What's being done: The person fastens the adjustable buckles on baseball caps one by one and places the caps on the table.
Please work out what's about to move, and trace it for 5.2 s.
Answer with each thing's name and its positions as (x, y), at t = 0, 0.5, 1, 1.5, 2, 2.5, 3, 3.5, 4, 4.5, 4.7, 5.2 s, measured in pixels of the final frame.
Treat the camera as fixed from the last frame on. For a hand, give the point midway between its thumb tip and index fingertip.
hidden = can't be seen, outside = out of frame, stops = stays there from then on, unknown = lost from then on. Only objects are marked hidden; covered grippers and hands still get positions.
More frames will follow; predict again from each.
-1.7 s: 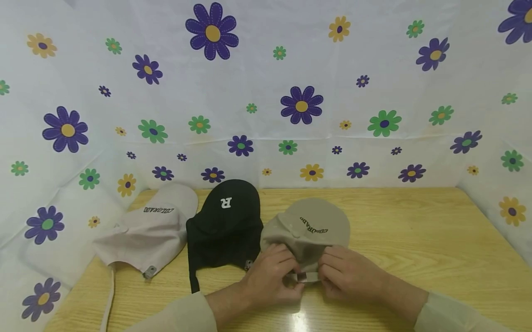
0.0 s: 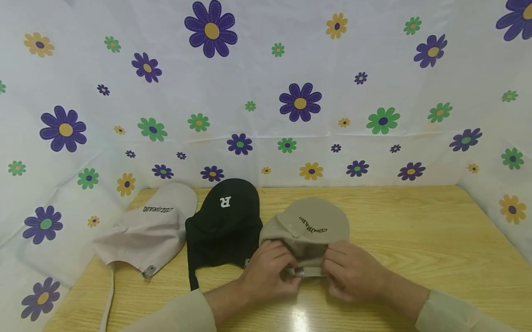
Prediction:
right hand: (317, 269) (300, 272) (303, 270) (303, 269) (304, 270) (307, 269) (304, 267) (291, 265) (295, 267) (296, 264) (296, 263) (306, 260)

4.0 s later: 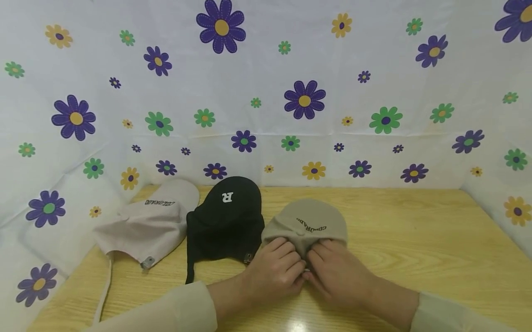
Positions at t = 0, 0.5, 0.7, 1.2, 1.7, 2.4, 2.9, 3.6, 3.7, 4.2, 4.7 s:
khaki baseball cap: (305, 231) (304, 230) (304, 231) (312, 228) (331, 227) (400, 218) (438, 214) (449, 213) (449, 213) (452, 220) (452, 220)
left hand: (293, 261) (293, 259) (293, 259) (289, 258) (272, 254) (233, 244) (206, 234) (207, 251) (209, 253) (211, 252) (217, 252)
right hand: (296, 262) (298, 259) (298, 258) (308, 257) (327, 254) (386, 241) (420, 233) (416, 235) (410, 239) (373, 245) (361, 248)

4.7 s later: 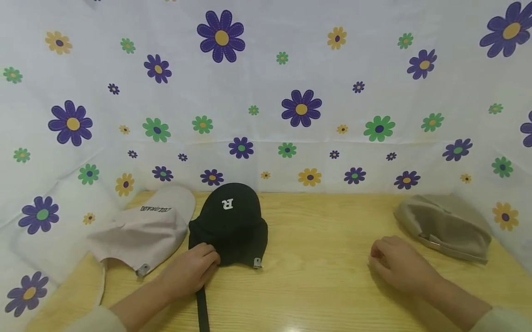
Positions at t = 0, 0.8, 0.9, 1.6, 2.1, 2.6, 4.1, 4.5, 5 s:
black baseball cap with R logo: (229, 226) (247, 228) (249, 228) (283, 232) stops
left hand: (214, 258) (239, 265) (241, 265) (274, 273) (278, 279) (273, 309) (277, 299) (285, 290) (283, 275)
right hand: (357, 253) (339, 259) (334, 261) (310, 271) (310, 270) (310, 270) (306, 267) stops

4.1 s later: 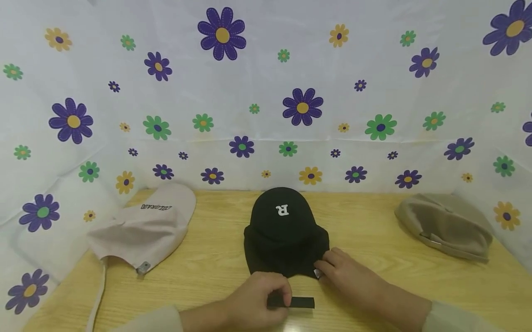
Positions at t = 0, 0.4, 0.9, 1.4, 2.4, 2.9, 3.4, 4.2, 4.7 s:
left hand: (278, 298) (285, 289) (283, 273) (284, 273) (282, 268) stops

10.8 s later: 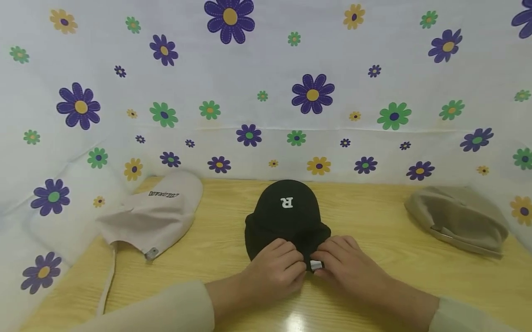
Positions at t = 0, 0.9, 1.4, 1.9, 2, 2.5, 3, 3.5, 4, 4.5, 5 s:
right hand: (301, 258) (310, 255) (311, 258) (309, 260) (309, 261) (305, 267) (305, 267) (306, 266) (307, 267) stops

